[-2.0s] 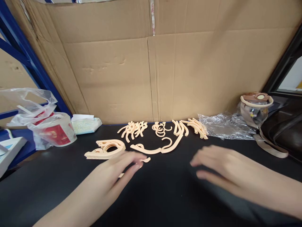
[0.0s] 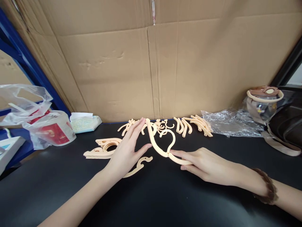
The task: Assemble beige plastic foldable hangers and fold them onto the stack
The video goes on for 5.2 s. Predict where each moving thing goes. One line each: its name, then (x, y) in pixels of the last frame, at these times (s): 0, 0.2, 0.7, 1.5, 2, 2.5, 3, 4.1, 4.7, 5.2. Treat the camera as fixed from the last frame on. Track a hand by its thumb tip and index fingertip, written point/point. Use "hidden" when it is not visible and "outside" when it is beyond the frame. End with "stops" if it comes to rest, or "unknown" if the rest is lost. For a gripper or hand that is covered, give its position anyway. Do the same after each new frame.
beige foldable hanger: (168, 153) (167, 156) (161, 161) (143, 142) (150, 155) (149, 156) (149, 163) (153, 169) (161, 170) (151, 157)
beige notched hanger end piece: (138, 167) (138, 167) (141, 167) (147, 168) (213, 143) (205, 157) (194, 154) (195, 156) (195, 158) (197, 158)
left hand: (150, 144)/(147, 121) (151, 145)/(154, 132) (171, 158)/(172, 160) (143, 134)/(147, 136) (153, 144)/(153, 149) (156, 144)/(154, 151) (155, 153)/(141, 159) (154, 156)/(152, 154) (166, 162)/(164, 149) (179, 165)/(179, 167)
right hand: (184, 165)/(169, 152) (184, 168)/(168, 154) (180, 177)/(165, 166) (158, 153)/(159, 155) (194, 130)/(194, 134) (187, 149)/(188, 151) (186, 162)/(184, 158) (187, 161)/(182, 157) (186, 160)/(181, 161) (184, 164)/(188, 164)

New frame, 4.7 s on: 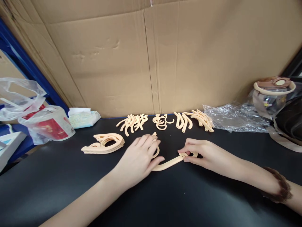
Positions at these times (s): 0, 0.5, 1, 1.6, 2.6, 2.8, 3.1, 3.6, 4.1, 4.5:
beige foldable hanger: (159, 165) (150, 151) (149, 151) (145, 154) (145, 156) (145, 156) (146, 155) (155, 152) (160, 156) (169, 159)
beige notched hanger end piece: (193, 154) (194, 156) (188, 155) (200, 163) (195, 163) (196, 161) (198, 161) (200, 154) (197, 147) (185, 154)
left hand: (163, 158)/(162, 145) (177, 161)/(177, 163) (177, 162)/(176, 161) (177, 160)/(182, 154) (178, 163)/(180, 164) (179, 164)/(180, 163) (180, 164)/(179, 164) (175, 167)/(180, 165) (179, 167)/(184, 159) (180, 170)/(181, 153)
right hand: (184, 156)/(179, 157) (181, 160)/(186, 160) (185, 163)/(185, 157) (187, 158)/(188, 158) (185, 172)/(189, 165) (186, 174)/(189, 166) (185, 173)/(187, 165) (195, 161)/(192, 160) (194, 157)/(189, 144) (196, 176)/(179, 146)

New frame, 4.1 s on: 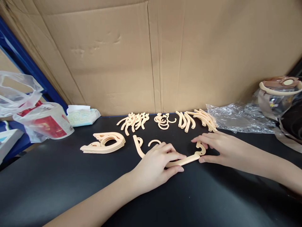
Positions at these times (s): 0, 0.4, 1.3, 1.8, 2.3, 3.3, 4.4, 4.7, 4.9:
beige foldable hanger: (163, 156) (172, 160) (181, 165) (183, 167) (184, 163) (184, 164) (184, 163) (158, 133) (124, 120)
beige notched hanger end piece: (201, 148) (189, 155) (190, 147) hidden hidden hidden hidden hidden hidden
left hand: (183, 169)/(188, 160) (184, 172)/(185, 153) (170, 163)/(172, 144) (178, 178)/(178, 142) (182, 184)/(184, 149) (183, 184)/(178, 163) (188, 182)/(185, 151) (161, 146)/(155, 125) (129, 127)/(125, 112)
right hand: (199, 158)/(193, 145) (202, 179)/(183, 146) (197, 154)/(188, 144) (200, 187)/(180, 148) (196, 197)/(182, 170) (192, 183)/(178, 168) (183, 164)/(183, 168) (198, 145)/(194, 143) (192, 160)/(185, 155)

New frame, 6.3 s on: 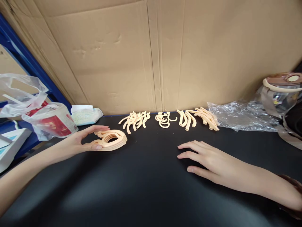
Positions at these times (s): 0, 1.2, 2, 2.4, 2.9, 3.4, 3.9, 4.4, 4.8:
pair of beige notched hanger end pieces: hidden hidden hidden hidden hidden (127, 127) (141, 127) (159, 126) (184, 164)
left hand: (106, 141)/(108, 129) (138, 116)/(131, 116) (130, 120)/(129, 116) (134, 123)/(128, 126) unknown
right hand: (190, 169)/(179, 161) (190, 170)/(179, 160) (190, 170)/(178, 160) (191, 170)/(179, 160) (192, 168)/(179, 159) (193, 169)/(180, 160) (192, 170)/(180, 159) (192, 164)/(182, 155) (196, 141)/(191, 135)

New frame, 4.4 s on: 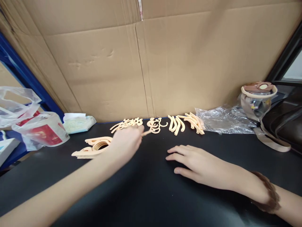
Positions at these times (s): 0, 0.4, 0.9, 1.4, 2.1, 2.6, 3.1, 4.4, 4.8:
pair of beige notched hanger end pieces: (146, 133) (166, 168) (156, 178) stops
beige hanger hook: hidden hidden hidden hidden (146, 149) (153, 139) (161, 130) (144, 170) (144, 170)
beige curved hanger arm: (171, 123) (171, 123) (171, 123) (171, 123) (170, 120) (168, 142) (165, 149) (167, 152) (174, 157)
beige curved hanger arm: (175, 124) (175, 124) (175, 124) (175, 124) (173, 121) (176, 150) (173, 159) (178, 153) (181, 157)
left hand: (138, 135)/(137, 137) (156, 170)/(157, 170) (148, 126)/(152, 125) (147, 122)/(148, 126) (145, 137)/(141, 145) (151, 130)/(152, 135) (150, 123)/(152, 131) (155, 154)/(154, 153) (154, 154)/(155, 154)
right hand: (176, 168)/(168, 160) (182, 146)/(178, 141) (178, 149)/(176, 133) (179, 148)/(179, 133) (167, 137)/(169, 129) (172, 142)/(170, 140) (170, 151)/(166, 147) (172, 155)/(167, 152) (172, 151)/(171, 152)

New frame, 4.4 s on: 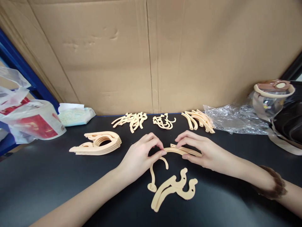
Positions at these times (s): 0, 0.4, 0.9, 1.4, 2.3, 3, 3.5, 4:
beige curved hanger arm: (177, 151) (184, 156) (172, 149) (169, 145) (171, 149) (171, 148) (169, 146) (169, 143)
beige curved hanger arm: (189, 151) (192, 156) (190, 143) (192, 134) (177, 146) (173, 145) (171, 142) (170, 138)
left hand: (166, 153)/(163, 151) (163, 152)/(164, 152) (154, 139)/(154, 143) (153, 136)/(152, 142) (163, 146)/(161, 148) (161, 144)/(161, 144) (158, 140)/(155, 143) (159, 137)/(155, 141)
right hand: (184, 154)/(179, 150) (186, 150)/(183, 151) (193, 144)/(182, 137) (195, 129)/(198, 130) (181, 150)/(182, 149) (183, 148)/(177, 150) (184, 148)/(177, 137) (186, 142)/(181, 135)

